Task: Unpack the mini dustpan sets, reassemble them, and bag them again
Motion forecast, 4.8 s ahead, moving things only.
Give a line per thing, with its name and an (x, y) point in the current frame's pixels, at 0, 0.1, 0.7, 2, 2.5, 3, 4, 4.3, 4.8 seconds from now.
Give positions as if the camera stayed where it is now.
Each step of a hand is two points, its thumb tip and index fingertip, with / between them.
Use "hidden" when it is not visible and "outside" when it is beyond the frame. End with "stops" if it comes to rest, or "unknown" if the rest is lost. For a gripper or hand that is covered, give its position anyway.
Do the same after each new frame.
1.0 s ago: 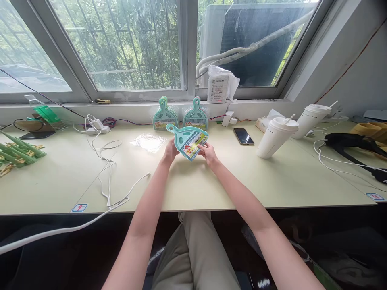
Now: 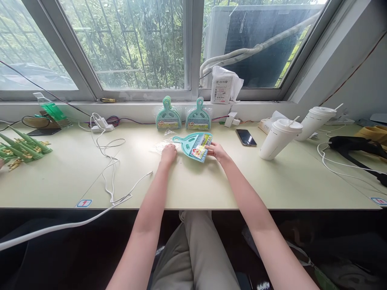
teal mini dustpan and brush set: (196, 147) (196, 149) (190, 150) (200, 132) (201, 133) (201, 132) (197, 130) (199, 131) (203, 132)
clear plastic bag: (164, 144) (165, 145) (173, 141) (195, 125) (197, 127) (199, 127) (195, 127) (197, 128) (203, 129)
left hand: (175, 150)/(177, 149) (172, 150)/(175, 150) (177, 144)/(181, 143) (196, 142)/(190, 135) (194, 142)/(186, 134) (194, 142)/(187, 133) (189, 140)/(181, 131) (190, 142)/(183, 133) (196, 144)/(197, 143)
right hand: (204, 147)/(203, 143) (205, 148)/(204, 145) (197, 149)/(197, 146) (204, 141)/(207, 140) (204, 142)/(208, 140) (215, 140)/(212, 142) (202, 142)/(205, 140) (204, 142)/(206, 141) (208, 141)/(210, 140)

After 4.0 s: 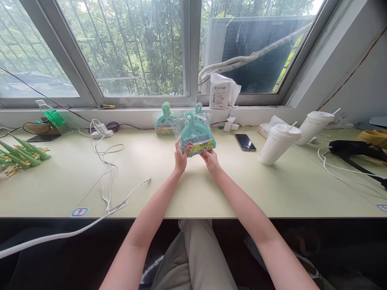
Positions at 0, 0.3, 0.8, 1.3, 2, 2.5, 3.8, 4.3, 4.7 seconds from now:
teal mini dustpan and brush set: (196, 136) (198, 137) (202, 137) (199, 139) (199, 139) (199, 139) (196, 147) stops
clear plastic bag: (194, 133) (196, 134) (201, 135) (198, 140) (199, 140) (198, 140) (196, 149) stops
left hand: (188, 146)/(180, 137) (189, 147)/(182, 139) (195, 150)/(196, 149) (195, 149)/(191, 145) (194, 150)/(192, 145) (194, 150)/(192, 145) (192, 157)/(191, 157) (194, 154)/(193, 151) (196, 157)/(194, 153)
right hand: (201, 148)/(204, 146) (203, 147)/(206, 146) (207, 146)/(210, 145) (204, 148)/(207, 145) (205, 148)/(207, 145) (210, 145)/(208, 145) (213, 145)/(212, 147) stops

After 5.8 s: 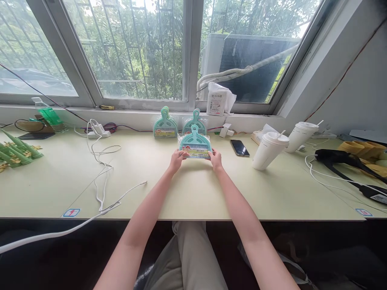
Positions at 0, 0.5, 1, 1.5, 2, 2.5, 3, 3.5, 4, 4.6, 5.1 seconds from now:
teal mini dustpan and brush set: (195, 144) (193, 143) (192, 143) (193, 145) (193, 145) (192, 145) (189, 145) (166, 135) (163, 127) stops
clear plastic bag: (195, 145) (193, 143) (192, 143) (193, 145) (193, 145) (192, 145) (189, 145) (166, 135) (163, 127) stops
teal mini dustpan: (196, 120) (196, 120) (196, 120) (196, 120) (196, 120) (196, 120) (196, 120) (196, 120) (196, 120) (196, 120) (186, 113)
left hand: (187, 151)/(189, 155) (182, 151)/(180, 146) (181, 152)/(179, 151) (181, 154)/(181, 152) (179, 154)/(180, 153) (178, 154)/(179, 152) (173, 154)/(175, 151) (152, 145)/(154, 140) (151, 134)/(151, 129) (153, 131)/(147, 125) (152, 132)/(148, 126)
right hand: (208, 150)/(208, 148) (205, 149)/(206, 147) (204, 151)/(206, 147) (205, 152)/(204, 150) (205, 155)/(204, 153) (206, 157)/(204, 152) (203, 156)/(202, 149) (181, 144)/(179, 139) (177, 135)/(174, 123) (190, 128)/(195, 124) (207, 132)/(207, 134)

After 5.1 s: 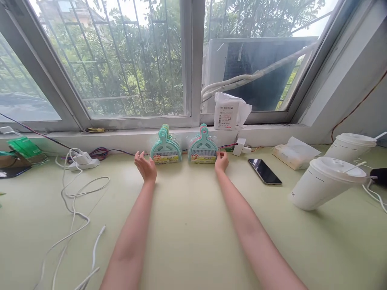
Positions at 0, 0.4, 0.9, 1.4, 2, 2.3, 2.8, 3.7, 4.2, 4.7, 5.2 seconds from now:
teal mini dustpan: (203, 147) (208, 154) (201, 212) (197, 199) (198, 195) (199, 197) (221, 228) (233, 241) (239, 236) (236, 223) (235, 255)
mini brush with blue bristles: (203, 151) (206, 155) (195, 199) (195, 194) (194, 190) (190, 185) (202, 190) (212, 196) (217, 193) (216, 184) (211, 188)
colorful paper label card: (203, 159) (206, 163) (195, 214) (199, 204) (199, 201) (197, 197) (215, 205) (227, 204) (232, 200) (229, 197) (226, 203)
clear plastic bag: (203, 147) (206, 153) (197, 207) (196, 198) (195, 194) (192, 190) (201, 199) (185, 203) (159, 219) (113, 246) (113, 246)
left hand: (150, 160)/(145, 152) (157, 172)/(154, 164) (189, 192)/(189, 190) (182, 191)/(183, 186) (183, 189)/(185, 185) (181, 189)/(182, 186) (196, 210)/(195, 197) (155, 187)/(159, 183) unknown
right hand: (219, 152)/(219, 155) (221, 158)/(223, 160) (223, 186)/(217, 189) (203, 166)/(202, 161) (216, 165)/(210, 165) (212, 187)/(209, 189) (217, 194)/(219, 192) (226, 195)/(227, 186) (232, 193)/(234, 184) (233, 190)/(237, 184) (225, 193)/(228, 187)

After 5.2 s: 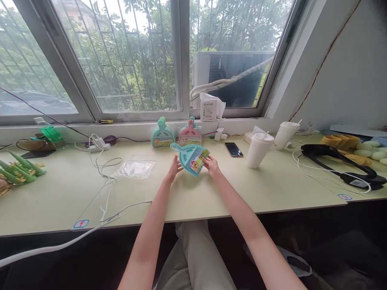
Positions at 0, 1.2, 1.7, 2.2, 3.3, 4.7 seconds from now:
teal mini dustpan: (191, 158) (196, 168) (186, 170) (186, 170) (186, 170) (190, 173)
mini brush with blue bristles: (193, 157) hidden (215, 170) (214, 172) (214, 170) (205, 176)
colorful paper label card: (200, 160) (211, 162) stops
left hand: (177, 156)/(177, 154) (184, 158)/(187, 165) (162, 159)/(161, 151) (186, 167)/(169, 153) (176, 157)/(171, 153) (178, 171)/(182, 170)

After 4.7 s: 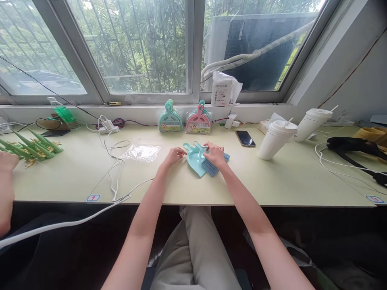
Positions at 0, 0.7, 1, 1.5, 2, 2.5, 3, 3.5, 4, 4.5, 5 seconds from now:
teal mini dustpan: (196, 160) (205, 161) (205, 159) (204, 157) (208, 155) stops
mini brush with blue bristles: (212, 164) (208, 164) (208, 162) (210, 154) (213, 153) stops
left hand: (184, 157)/(188, 155) (192, 158)/(195, 159) (190, 158)/(194, 158) (193, 156)/(199, 149) (203, 154)/(201, 141) (204, 155)/(204, 143) (206, 158)/(206, 145) stops
right hand: (205, 152)/(204, 147) (199, 156)/(197, 152) (197, 156)/(196, 152) (198, 152)/(194, 147) (193, 147)/(193, 149) (194, 146)/(193, 146) stops

